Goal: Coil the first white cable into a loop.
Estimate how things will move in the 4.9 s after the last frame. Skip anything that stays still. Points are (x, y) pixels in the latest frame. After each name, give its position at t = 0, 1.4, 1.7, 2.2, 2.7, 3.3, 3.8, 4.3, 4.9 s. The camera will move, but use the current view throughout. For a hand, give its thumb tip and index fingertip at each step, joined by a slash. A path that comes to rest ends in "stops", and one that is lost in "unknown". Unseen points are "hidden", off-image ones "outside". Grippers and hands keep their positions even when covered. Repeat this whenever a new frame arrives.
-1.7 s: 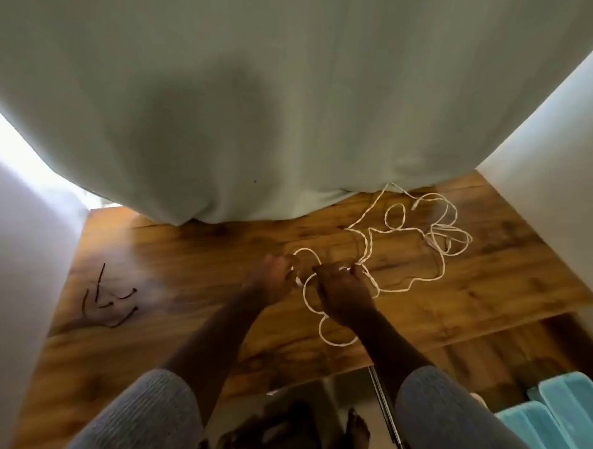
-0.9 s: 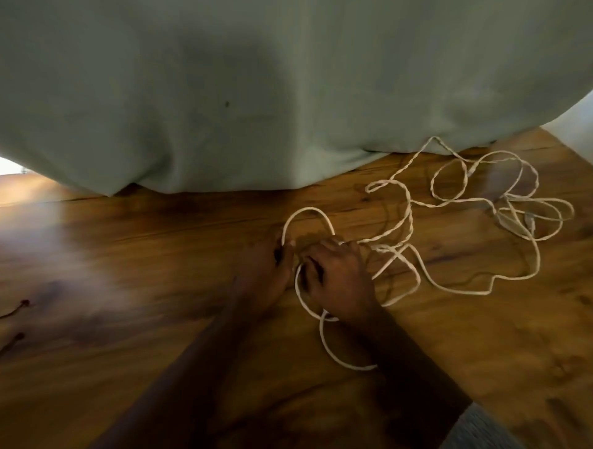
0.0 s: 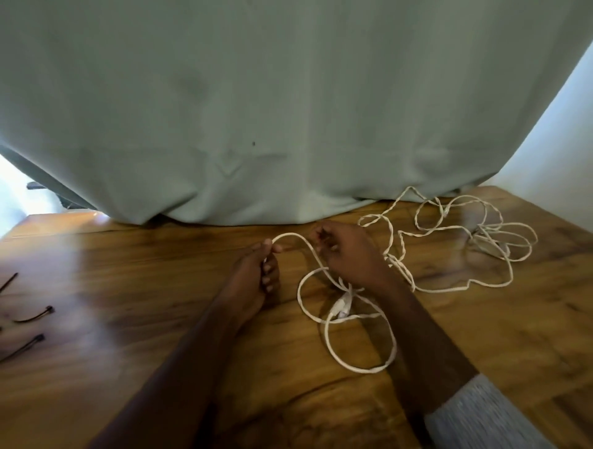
smooth white network cable: (295, 236) (262, 257) (270, 247) (270, 268) (273, 263) (267, 261) (268, 255) (266, 254) (253, 260)
left hand: (269, 243)/(281, 251) (253, 224)/(263, 230) (267, 218)/(291, 271) (269, 235)/(272, 267) (268, 238)/(285, 256) (266, 239)/(279, 259) (259, 229)/(281, 247) (263, 229)/(291, 238) (242, 220)/(271, 225)
right hand: (318, 247)/(309, 238) (268, 256)/(265, 257) (280, 240)/(281, 242) (275, 242)/(275, 255) (285, 239)/(279, 252) (279, 237)/(274, 248) (287, 234)/(278, 239) (288, 258)/(278, 247) (281, 268)/(279, 258)

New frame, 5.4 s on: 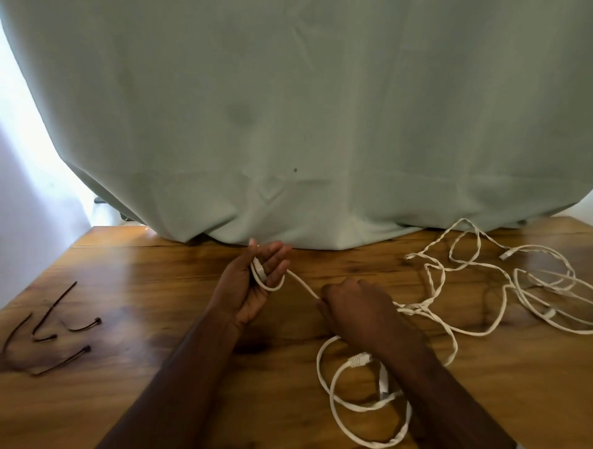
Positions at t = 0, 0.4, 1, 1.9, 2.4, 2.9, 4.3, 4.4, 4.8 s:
smooth white network cable: (270, 278) (267, 277) (306, 288) (296, 283) (298, 287) (295, 281) (270, 250) (284, 256) (300, 285)
left hand: (258, 239)/(287, 244) (251, 235)/(272, 237) (307, 263)/(314, 300) (289, 253)/(286, 281) (292, 256)/(287, 284) (285, 249)/(302, 271) (279, 240)/(293, 258) (292, 249)/(298, 265) (298, 252)/(306, 304)
right hand: (312, 293)/(318, 291) (294, 310)/(305, 312) (312, 281)/(305, 277) (310, 258)/(309, 281) (310, 270)/(308, 271) (319, 267)/(308, 273) (285, 306)/(282, 305) (289, 305)/(285, 303) (310, 274)/(307, 271)

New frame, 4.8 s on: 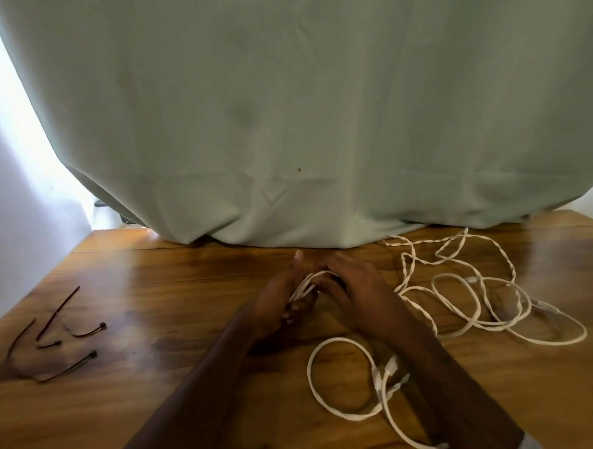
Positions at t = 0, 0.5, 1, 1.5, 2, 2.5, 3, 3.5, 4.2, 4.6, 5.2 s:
smooth white network cable: (307, 285) (306, 282) (301, 280) (306, 278) (287, 256) (272, 256) (281, 256) (311, 275) (303, 274) (302, 270) (284, 250)
left hand: (304, 252)/(314, 304) (295, 256)/(310, 282) (293, 252)/(294, 278) (293, 246)/(299, 271) (266, 232)/(298, 232) (270, 236)/(284, 232) (293, 254)/(296, 245) (325, 276)/(317, 291) (288, 248)/(304, 271) (278, 238)/(294, 268) (265, 230)/(299, 229)
right hand: (317, 274)/(313, 271) (327, 261)/(318, 271) (318, 264)/(301, 278) (319, 260)/(311, 278) (310, 299)/(304, 291) (313, 332)/(295, 304) (305, 317)/(289, 285) (336, 275)/(336, 276) (340, 255)/(328, 230) (312, 246)/(307, 249) (308, 271)/(306, 268)

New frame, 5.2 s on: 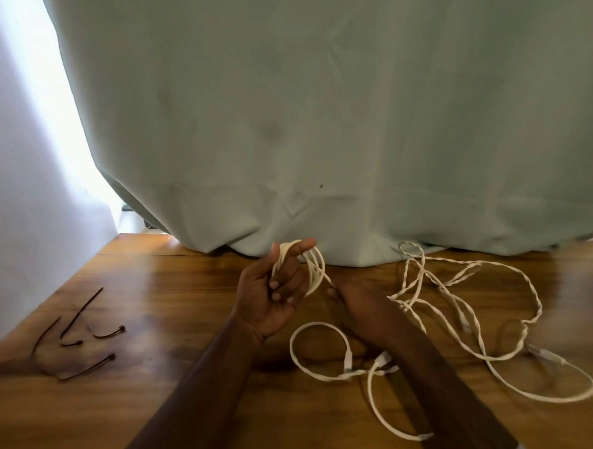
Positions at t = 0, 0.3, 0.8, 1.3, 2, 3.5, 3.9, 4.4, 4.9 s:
smooth white network cable: (302, 266) (288, 262) (275, 258) (306, 282) (267, 266) (321, 291) (324, 289) (328, 301) (334, 300)
left hand: (285, 245)/(319, 246) (267, 243)/(300, 240) (290, 251)/(300, 265) (320, 280)/(310, 304) (276, 257)/(282, 279) (309, 260)/(315, 285) (319, 261)/(321, 285) (319, 265)/(324, 294) (335, 279)/(334, 297)
right hand: (325, 288)/(323, 285) (321, 304)/(317, 292) (301, 316)/(303, 311) (329, 298)/(328, 287) (385, 286)/(378, 274) (322, 262)/(313, 274) (332, 254)/(326, 275) (348, 270)/(338, 273) (337, 269)/(330, 272)

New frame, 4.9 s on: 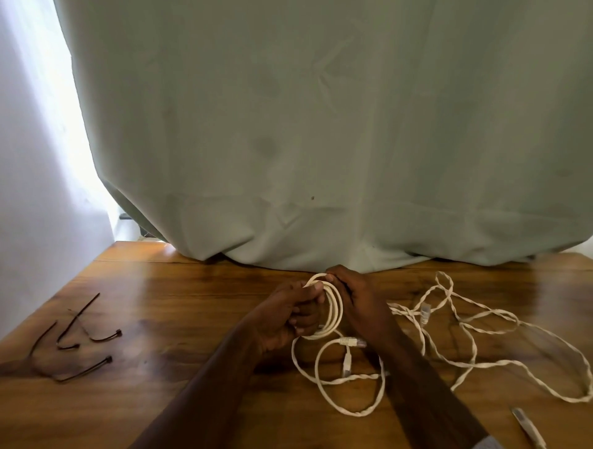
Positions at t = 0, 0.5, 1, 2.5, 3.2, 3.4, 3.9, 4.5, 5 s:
smooth white network cable: (323, 305) (300, 281) (281, 267) (293, 279) (298, 287) (308, 298) (323, 303) (330, 309) (311, 300)
left hand: (324, 284)/(323, 301) (285, 258)/(309, 267) (271, 250)/(291, 247) (306, 278)/(298, 278) (298, 270)/(310, 282) (311, 275)/(319, 302) (315, 271)/(326, 300) (326, 277)/(331, 305) (286, 253)/(300, 287)
right hand: (327, 276)/(320, 278) (320, 286)/(311, 282) (308, 302)/(313, 310) (332, 313)/(322, 308) (310, 293)/(303, 293) (318, 287)/(315, 285) (333, 270)/(322, 282) (332, 275)/(321, 299) (325, 270)/(309, 280)

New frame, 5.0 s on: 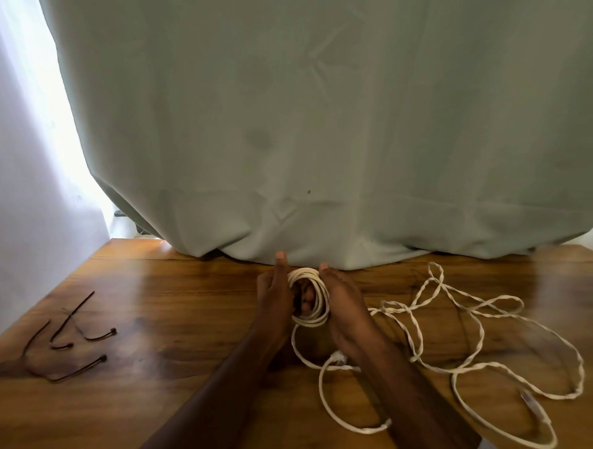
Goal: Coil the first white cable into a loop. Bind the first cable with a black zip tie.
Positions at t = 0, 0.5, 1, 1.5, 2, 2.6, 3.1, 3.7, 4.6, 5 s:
smooth white network cable: (309, 296) (323, 294) (302, 304) (257, 311) (114, 349) outside (108, 320) (189, 282) (193, 284) (230, 297)
black zip tie: (51, 380) (51, 380) (51, 380) (51, 380) (51, 380) (47, 383) (167, 299) (198, 308) (207, 313) (239, 286)
left hand: (282, 248)/(298, 283) (322, 276)/(331, 292) (288, 273)/(302, 285) (235, 272)/(260, 288) (86, 311)/(100, 335) outside (71, 298)/(86, 315) (166, 255)/(185, 265) (171, 254)/(188, 264) (218, 261)/(225, 286)
right hand: (322, 265)/(306, 275) (349, 256)/(329, 269) (319, 272)/(311, 279) (276, 264)/(261, 281) (172, 286)/(154, 316) (70, 379)/(68, 374) (195, 304)/(195, 310) (232, 307)/(223, 305) (234, 306)/(227, 309) (254, 282)/(250, 282)

